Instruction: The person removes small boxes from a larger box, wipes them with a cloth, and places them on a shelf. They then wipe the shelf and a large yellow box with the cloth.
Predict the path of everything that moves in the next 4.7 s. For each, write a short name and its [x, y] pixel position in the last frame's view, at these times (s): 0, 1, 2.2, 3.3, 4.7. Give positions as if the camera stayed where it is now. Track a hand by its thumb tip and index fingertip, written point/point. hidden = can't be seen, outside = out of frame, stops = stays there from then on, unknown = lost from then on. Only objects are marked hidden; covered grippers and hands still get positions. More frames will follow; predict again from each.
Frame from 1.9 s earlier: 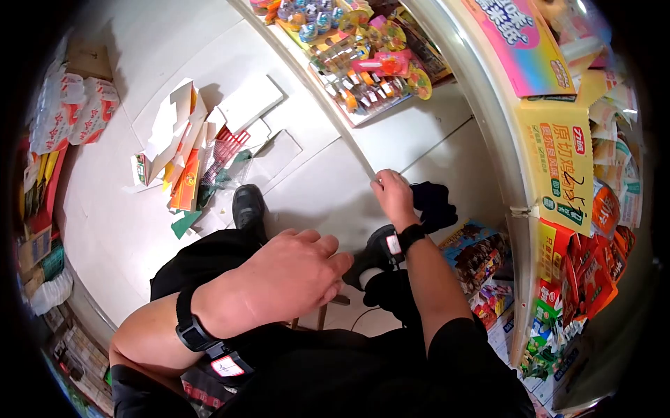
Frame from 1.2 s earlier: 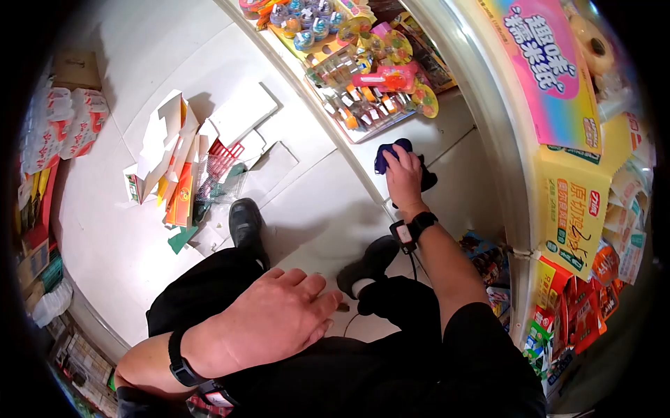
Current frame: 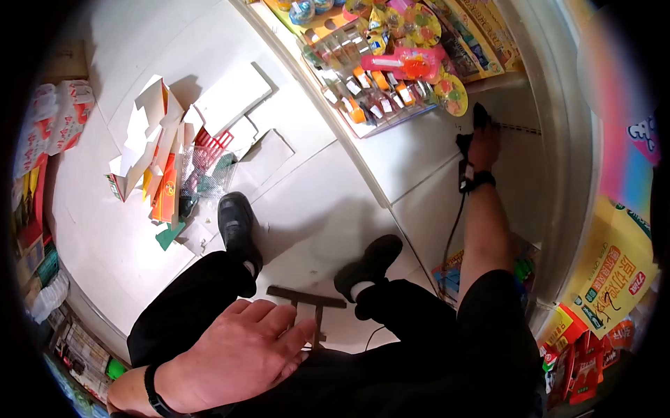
purple cloth: [476, 127] [487, 141] [454, 169] [384, 155] [389, 155]
left hand: [301, 356]/[310, 328] [330, 358]/[345, 326] [329, 370]/[338, 347] outside outside
right hand: [470, 128]/[479, 117] [482, 139]/[486, 136] [447, 160]/[460, 149] [413, 125]/[415, 120] [494, 126]/[487, 119]

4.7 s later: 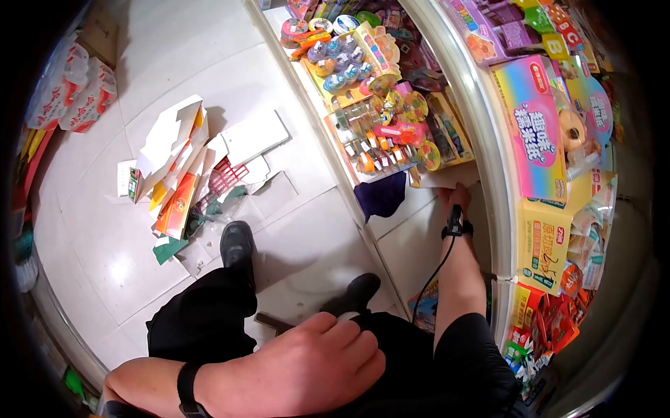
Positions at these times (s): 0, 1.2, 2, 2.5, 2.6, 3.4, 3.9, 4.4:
yellow capybara candy box: [446, 130] [457, 260] [448, 256] [442, 259] [443, 265] [455, 372] [395, 263] [418, 299]
yellow capybara candy box: hidden [484, 267] [478, 258] [478, 258] [478, 258] [478, 258] [453, 226] [438, 218]
left hand: [354, 369]/[369, 355] [354, 321]/[352, 305] [349, 313]/[346, 296] [346, 307]/[344, 290] [346, 306]/[343, 289] [359, 298]/[388, 256] [349, 281]/[341, 234] [354, 301]/[362, 260]
right hand: [457, 179]/[452, 174] [457, 263]/[467, 254] [437, 240]/[464, 226] [433, 240]/[459, 225] [442, 237]/[466, 226] [443, 293]/[438, 285] [431, 219]/[443, 212] [452, 237]/[463, 227]

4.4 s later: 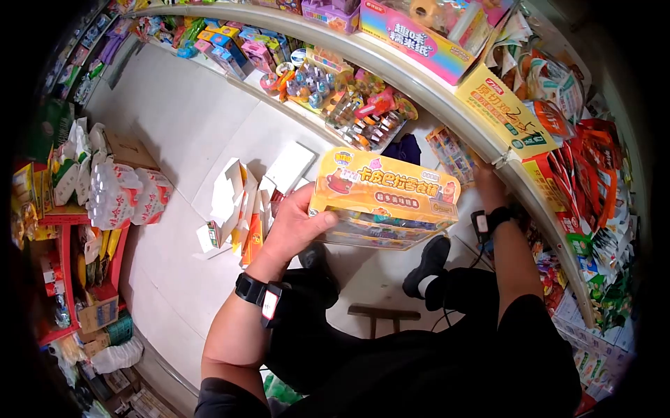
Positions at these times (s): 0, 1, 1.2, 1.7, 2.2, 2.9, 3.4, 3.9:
purple cloth: [404, 149] hidden hidden [510, 338] outside [524, 408] outside outside
yellow capybara candy box: [383, 196] [334, 173] [329, 173] [352, 259] outside outside outside outside
yellow capybara candy box: [454, 155] [468, 160] [468, 160] [468, 160] hidden hidden hidden hidden
left hand: [337, 214]/[340, 190] [291, 214]/[274, 182] [284, 221]/[262, 181] [286, 329]/[252, 257] outside outside outside outside
right hand: [475, 164]/[480, 151] [396, 158]/[399, 149] [409, 163]/[410, 155] [559, 277]/[534, 231] unknown

